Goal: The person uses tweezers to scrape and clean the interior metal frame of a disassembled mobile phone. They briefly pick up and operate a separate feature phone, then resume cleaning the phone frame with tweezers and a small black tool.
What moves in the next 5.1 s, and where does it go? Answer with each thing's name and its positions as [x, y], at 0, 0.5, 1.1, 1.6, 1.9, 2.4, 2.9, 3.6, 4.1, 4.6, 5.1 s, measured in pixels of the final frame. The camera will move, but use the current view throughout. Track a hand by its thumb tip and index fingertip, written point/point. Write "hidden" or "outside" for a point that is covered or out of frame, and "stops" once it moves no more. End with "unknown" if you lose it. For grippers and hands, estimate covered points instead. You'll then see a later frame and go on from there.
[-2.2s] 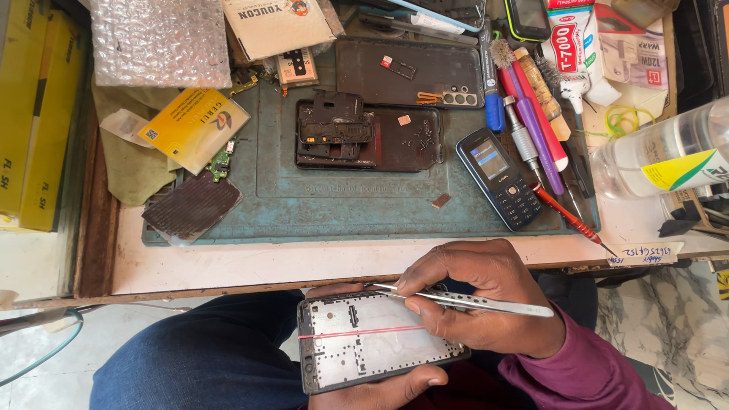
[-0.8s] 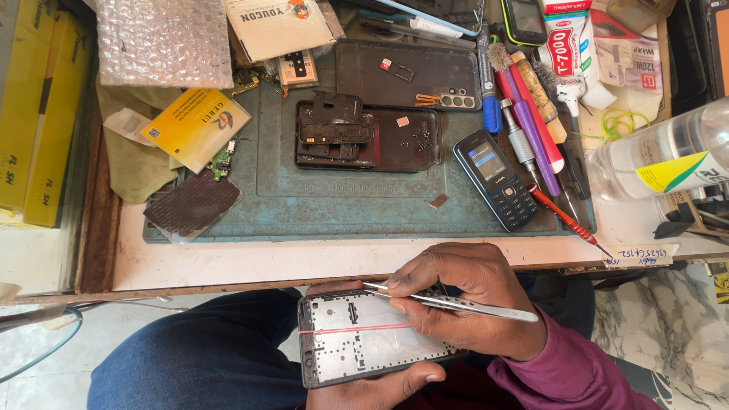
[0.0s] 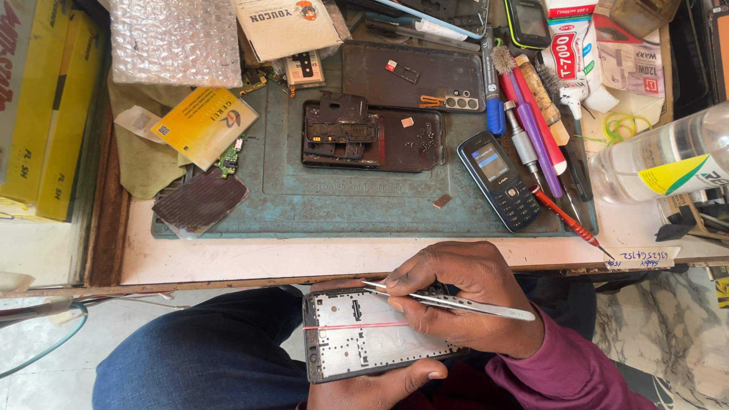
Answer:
phone frame with red rubber band: [385, 331] [385, 331] [384, 330] [386, 330] [385, 329] [383, 326] [377, 317] stops
silver tweezers: [451, 301] [447, 300] [450, 300] [451, 299] [448, 298] [441, 295] [409, 293] [399, 281] [385, 287] [393, 285] [389, 281]
left hand: [431, 366]/[378, 283] [430, 370]/[390, 291] [428, 363]/[370, 281] [429, 362]/[365, 283] [427, 363]/[375, 281] [430, 364]/[399, 297] [423, 357]/[381, 278] [422, 355]/[385, 281] [422, 356]/[384, 282] stops
right hand: [400, 309]/[406, 292] [394, 309]/[401, 293] [399, 308]/[406, 293] [400, 307]/[406, 293] [394, 309]/[405, 292] [391, 307]/[398, 290] [363, 303]/[366, 286] [348, 300]/[353, 284] [335, 304]/[338, 286] [344, 303]/[347, 285] [341, 300]/[346, 282]

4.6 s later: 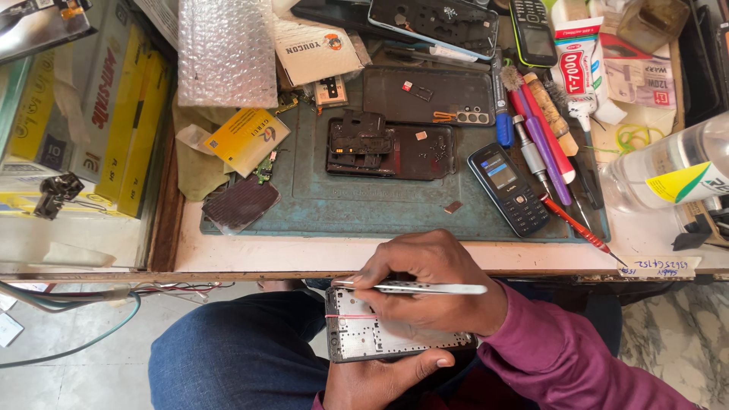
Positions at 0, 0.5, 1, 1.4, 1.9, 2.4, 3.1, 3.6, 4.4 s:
phone frame with red rubber band: [399, 322] [399, 324] [379, 335] [371, 354] [313, 329] [337, 314] [441, 347] [441, 346] [405, 317]
silver tweezers: [412, 287] [408, 283] [455, 301] [579, 323] [619, 337] [576, 345] [560, 380] [557, 357] [604, 310]
left hand: [437, 361]/[405, 289] [437, 363]/[409, 292] [423, 363]/[387, 292] [406, 337]/[366, 274] [394, 325]/[348, 266] [401, 331]/[353, 255] [473, 407]/[434, 293] [459, 403]/[433, 288] [440, 352]/[395, 270]
right hand: [366, 302]/[369, 286] [363, 299]/[369, 283] [404, 317]/[404, 293] [544, 316]/[511, 302] [557, 331]/[550, 310] [522, 336]/[526, 319] outside/[508, 311] outside/[508, 304] [569, 295]/[540, 258]

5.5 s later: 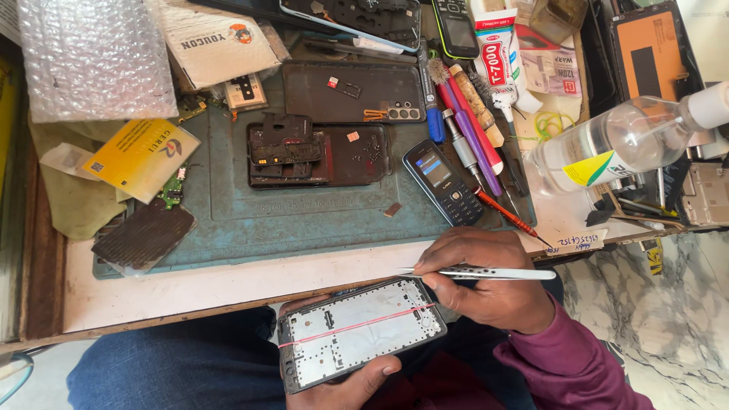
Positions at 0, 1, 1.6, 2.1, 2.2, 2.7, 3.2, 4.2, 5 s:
silver tweezers: [478, 272] [460, 280] [449, 280] [395, 278] [394, 276] [387, 273] [400, 256] [376, 268] [435, 262]
left hand: [393, 358]/[335, 287] [382, 364]/[333, 298] [380, 355]/[332, 296] [384, 353]/[347, 300] [383, 352]/[351, 299] [385, 349]/[350, 298] [388, 349]/[353, 297] [396, 348]/[356, 294] [398, 345]/[360, 292]
right hand: [427, 285]/[426, 267] [405, 298]/[399, 279] [398, 297]/[391, 275] [359, 305]/[340, 286] [357, 302]/[340, 285] [349, 298]/[336, 282] [356, 288]/[353, 274] [342, 294]/[339, 281] [389, 283]/[393, 272]

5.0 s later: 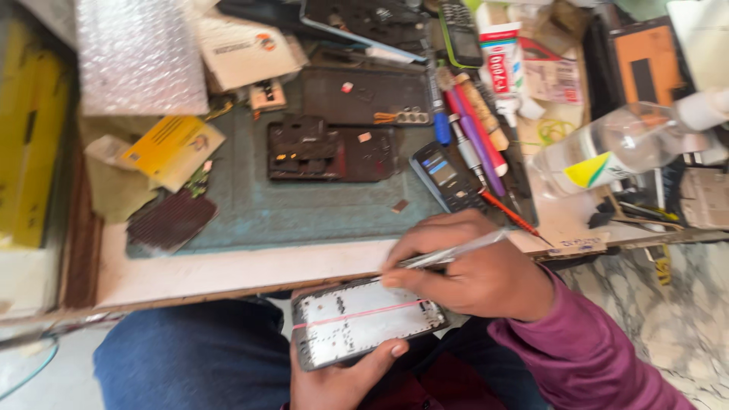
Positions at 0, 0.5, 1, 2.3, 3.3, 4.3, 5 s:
phone frame with red rubber band: [367, 319] [386, 336] [393, 341] [392, 327] [383, 330] [385, 327] [395, 323]
silver tweezers: [444, 254] [506, 181] [471, 159] [482, 171] stops
dark blue keypad phone: [447, 182] [447, 182] [447, 182] [447, 182] [447, 182] [447, 182] [450, 142]
small black brush: hidden hidden hidden [466, 221] [396, 289] [505, 251] hidden
left hand: [405, 343]/[369, 291] [415, 362]/[365, 292] [424, 377]/[373, 296] [416, 361]/[371, 285] [414, 367]/[359, 286] [412, 362]/[357, 288] [423, 357]/[367, 281]
right hand: [399, 278]/[402, 268] [506, 191]/[496, 151] [491, 184]/[495, 154] [497, 226]/[463, 193] [422, 309]/[377, 274] [497, 237]/[496, 195] [442, 178]/[471, 129]

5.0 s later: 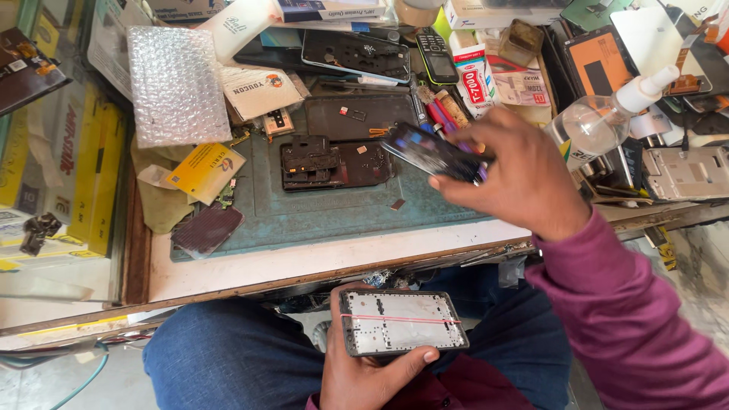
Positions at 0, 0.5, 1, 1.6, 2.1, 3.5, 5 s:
phone frame with red rubber band: [403, 322] [406, 322] [409, 321] [400, 324] [391, 327] [405, 343] [406, 344]
dark blue keypad phone: [433, 154] [133, 8] outside outside hidden hidden hidden
small black brush: hidden hidden hidden hidden [462, 392] [463, 315] [466, 323]
left hand: [432, 351]/[375, 287] [434, 353]/[365, 277] [434, 354]/[372, 276] [419, 346]/[356, 281] outside/[438, 399] [422, 381]/[382, 306] [421, 385]/[385, 306]
right hand: [432, 187]/[453, 142] [167, 56]/[188, 16] [6, 7]/outside [195, 146]/[141, 130] outside [481, 319]/[454, 300] [489, 334]/[460, 306]

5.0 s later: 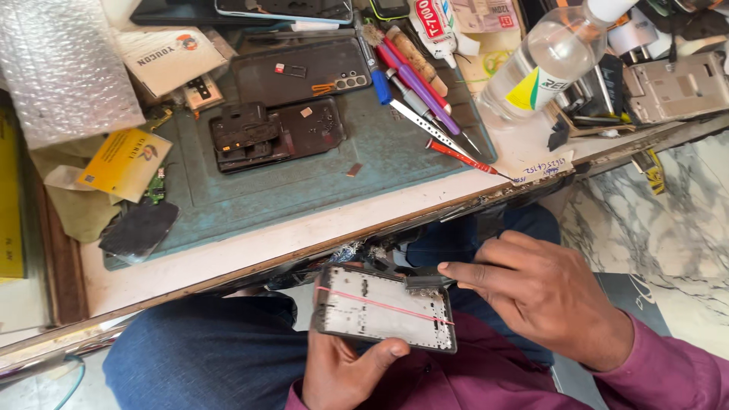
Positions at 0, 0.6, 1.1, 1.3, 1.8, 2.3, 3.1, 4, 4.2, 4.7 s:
phone frame with red rubber band: [385, 309] [388, 306] [394, 314] [399, 318] [402, 316] [365, 300] [365, 292] [389, 296] [398, 302] [400, 300]
small black brush: [442, 280] [440, 276] [437, 279] [388, 268] [388, 268] [488, 249] [471, 231] [439, 298] [417, 322] [411, 325]
left hand: [402, 347]/[360, 273] [407, 348]/[365, 270] [411, 357]/[371, 270] [416, 354]/[380, 275] [419, 354]/[389, 280] [383, 333]/[347, 270] [383, 327]/[337, 261] [418, 343]/[350, 241] [426, 352]/[360, 246] [427, 344]/[376, 263]
right hand: [467, 287]/[434, 264] [465, 285]/[435, 261] [461, 286]/[432, 265] [430, 275]/[398, 252] [434, 278]/[402, 254] [512, 262]/[496, 237] [488, 245]/[477, 221] [465, 295]/[445, 281] [456, 317]/[429, 305] [444, 325]/[413, 312]

